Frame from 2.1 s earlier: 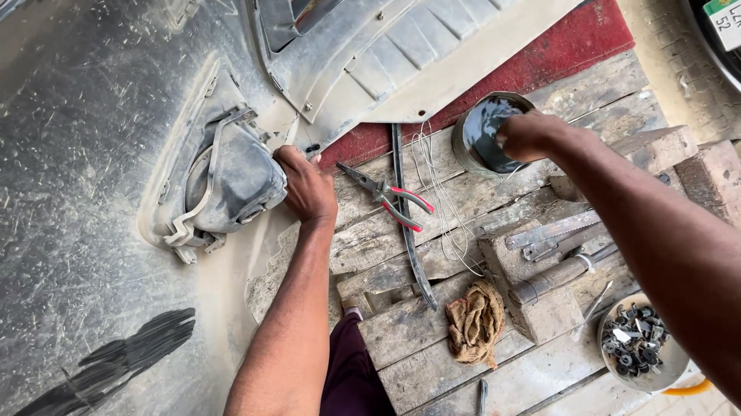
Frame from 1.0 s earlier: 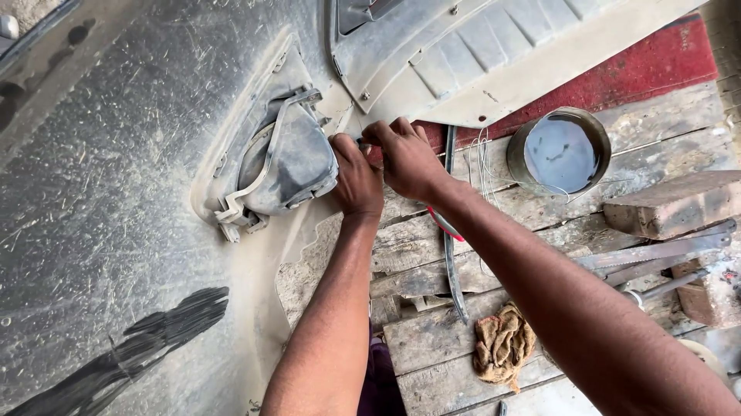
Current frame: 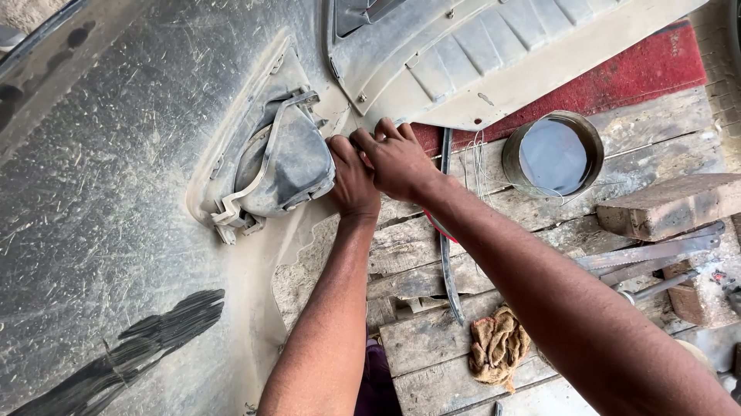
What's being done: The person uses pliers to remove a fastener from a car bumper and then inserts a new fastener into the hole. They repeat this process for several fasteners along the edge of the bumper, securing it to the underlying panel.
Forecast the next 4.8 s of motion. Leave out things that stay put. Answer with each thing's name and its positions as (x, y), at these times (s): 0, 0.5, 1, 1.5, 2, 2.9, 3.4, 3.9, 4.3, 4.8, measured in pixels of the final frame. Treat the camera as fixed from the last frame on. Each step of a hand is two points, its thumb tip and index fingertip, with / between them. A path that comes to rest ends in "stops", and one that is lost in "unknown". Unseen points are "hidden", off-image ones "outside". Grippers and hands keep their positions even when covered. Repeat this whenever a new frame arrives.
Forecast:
red-handled needle-nose pliers: (438, 224) (438, 224) (438, 224) (438, 224) hidden hidden hidden hidden hidden (420, 191)
left hand: (368, 138)/(348, 152) (367, 146)/(346, 150) (366, 142)/(347, 150) (366, 142)/(350, 152) (365, 139)/(351, 153) (365, 139)/(350, 150) (361, 138)/(350, 151) (370, 146)/(349, 151) (357, 139)/(350, 151) (368, 154)/(353, 152)
right hand: (373, 169)/(360, 152) (373, 168)/(355, 140) (393, 169)/(370, 149) (395, 158)/(364, 147) (390, 164)/(356, 131) (387, 175)/(358, 141) (398, 173)/(360, 141) (385, 170)/(356, 136) (386, 178)/(359, 143) (425, 211)/(432, 192)

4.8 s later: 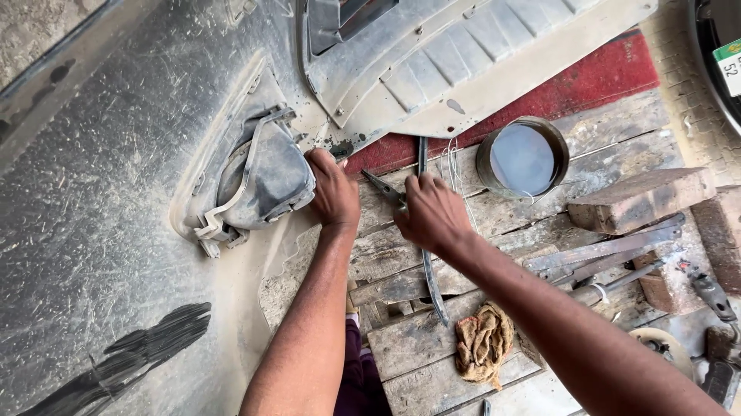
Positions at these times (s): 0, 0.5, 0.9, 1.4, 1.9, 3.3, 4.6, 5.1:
red-handled needle-nose pliers: (396, 198) (411, 202) (449, 198) (549, 227) (737, 273) outside outside outside
left hand: (347, 164)/(332, 163) (345, 164)/(331, 165) (343, 165)/(329, 163) (356, 172)/(334, 167) (349, 194)/(340, 171) stops
right hand: (405, 217)/(411, 198) (406, 224)/(424, 212) (440, 211)/(454, 218) (533, 237)/(545, 236) (720, 294)/(728, 268) outside (738, 300)/outside (739, 299)/outside

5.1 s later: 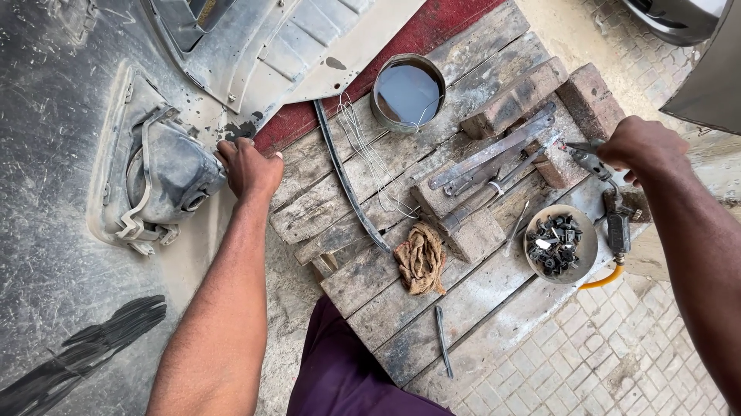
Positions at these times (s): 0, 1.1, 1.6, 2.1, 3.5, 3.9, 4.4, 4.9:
red-handled needle-nose pliers: (600, 149) (595, 146) (596, 146) (600, 147) (600, 149) (603, 148) (592, 123) (306, 101)
left hand: (270, 167)/(253, 151) (271, 167)/(254, 151) (270, 169)/(254, 150) (271, 167)/(254, 150) (272, 169)/(252, 150) (272, 169)/(253, 150) (274, 170)/(245, 151) (258, 146)/(235, 146)
right hand: (596, 154)/(612, 166) (603, 156)/(607, 163) (606, 160)/(609, 165) (610, 160)/(612, 167) (604, 158)/(607, 167) (607, 158)/(611, 170) (600, 139)/(598, 151) (319, 118)/(317, 114)

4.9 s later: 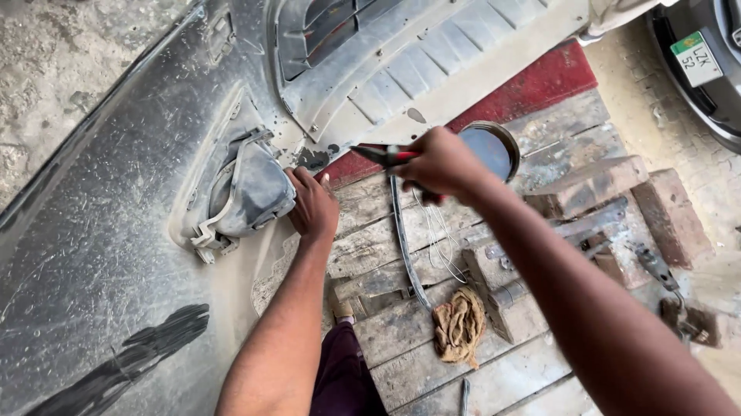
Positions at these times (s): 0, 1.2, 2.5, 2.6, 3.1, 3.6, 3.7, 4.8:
red-handled needle-nose pliers: (394, 156) (338, 147) (336, 143) (338, 147) (337, 148) (341, 149) stops
right hand: (404, 174)/(400, 169) (351, 148)/(352, 150) (350, 149)/(348, 156) (346, 156)/(347, 159) (341, 161)/(343, 163) (338, 162)/(349, 161) (337, 162)/(354, 160) (354, 161)/(356, 156)

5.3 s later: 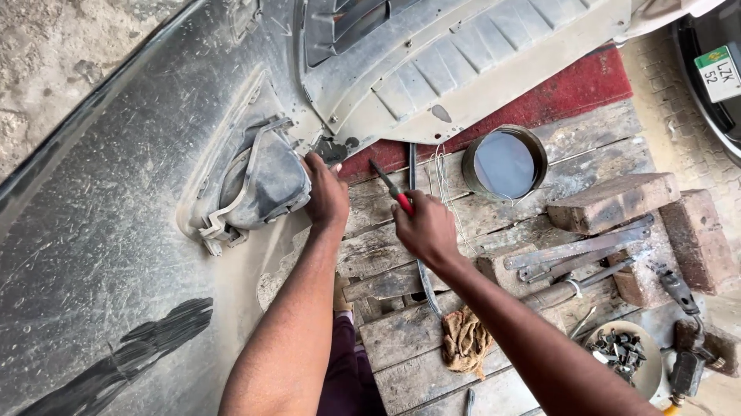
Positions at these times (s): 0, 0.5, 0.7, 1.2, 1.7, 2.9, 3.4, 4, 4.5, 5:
right hand: (391, 213)/(399, 201) (458, 159)/(482, 173) (457, 165)/(481, 180) (408, 123)/(396, 125) (350, 144)/(322, 133) (447, 133)/(432, 121) (350, 152)/(331, 133) (361, 155)/(328, 141) (365, 157)/(324, 134) (360, 166)/(323, 130)

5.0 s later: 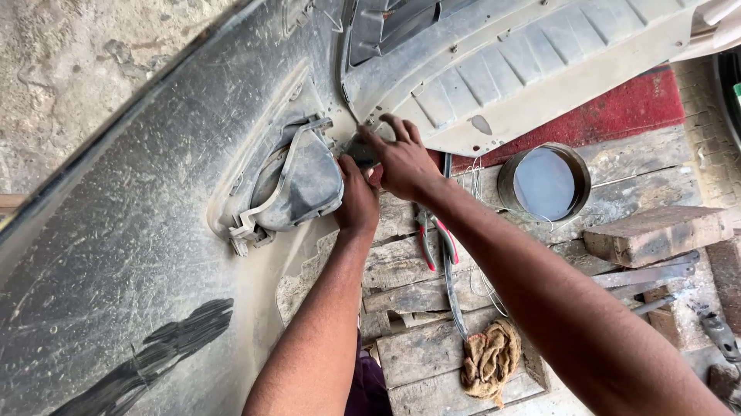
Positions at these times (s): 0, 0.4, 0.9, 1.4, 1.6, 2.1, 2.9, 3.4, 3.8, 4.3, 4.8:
red-handled needle-nose pliers: (428, 220) (428, 220) (428, 220) (428, 220) (428, 220) (428, 220) (428, 210) (436, 221) (450, 215) (529, 267) (687, 306)
left hand: (371, 175)/(353, 169) (372, 174)/(354, 169) (369, 174)/(355, 169) (366, 174)/(353, 169) (367, 173)/(354, 170) (368, 175)/(354, 169) (370, 178)/(356, 176) (372, 172)/(356, 169) (374, 174)/(357, 173) (392, 196)/(361, 173) (402, 220)/(368, 174)
right hand: (394, 172)/(360, 131) (393, 164)/(362, 147) (377, 173)/(357, 142) (374, 180)/(356, 154) (389, 176)/(359, 157) (413, 182)/(372, 166) (425, 207)/(427, 181) (428, 246)/(444, 219) (432, 232)/(446, 230) (493, 261)/(503, 266) (623, 298)/(626, 289)

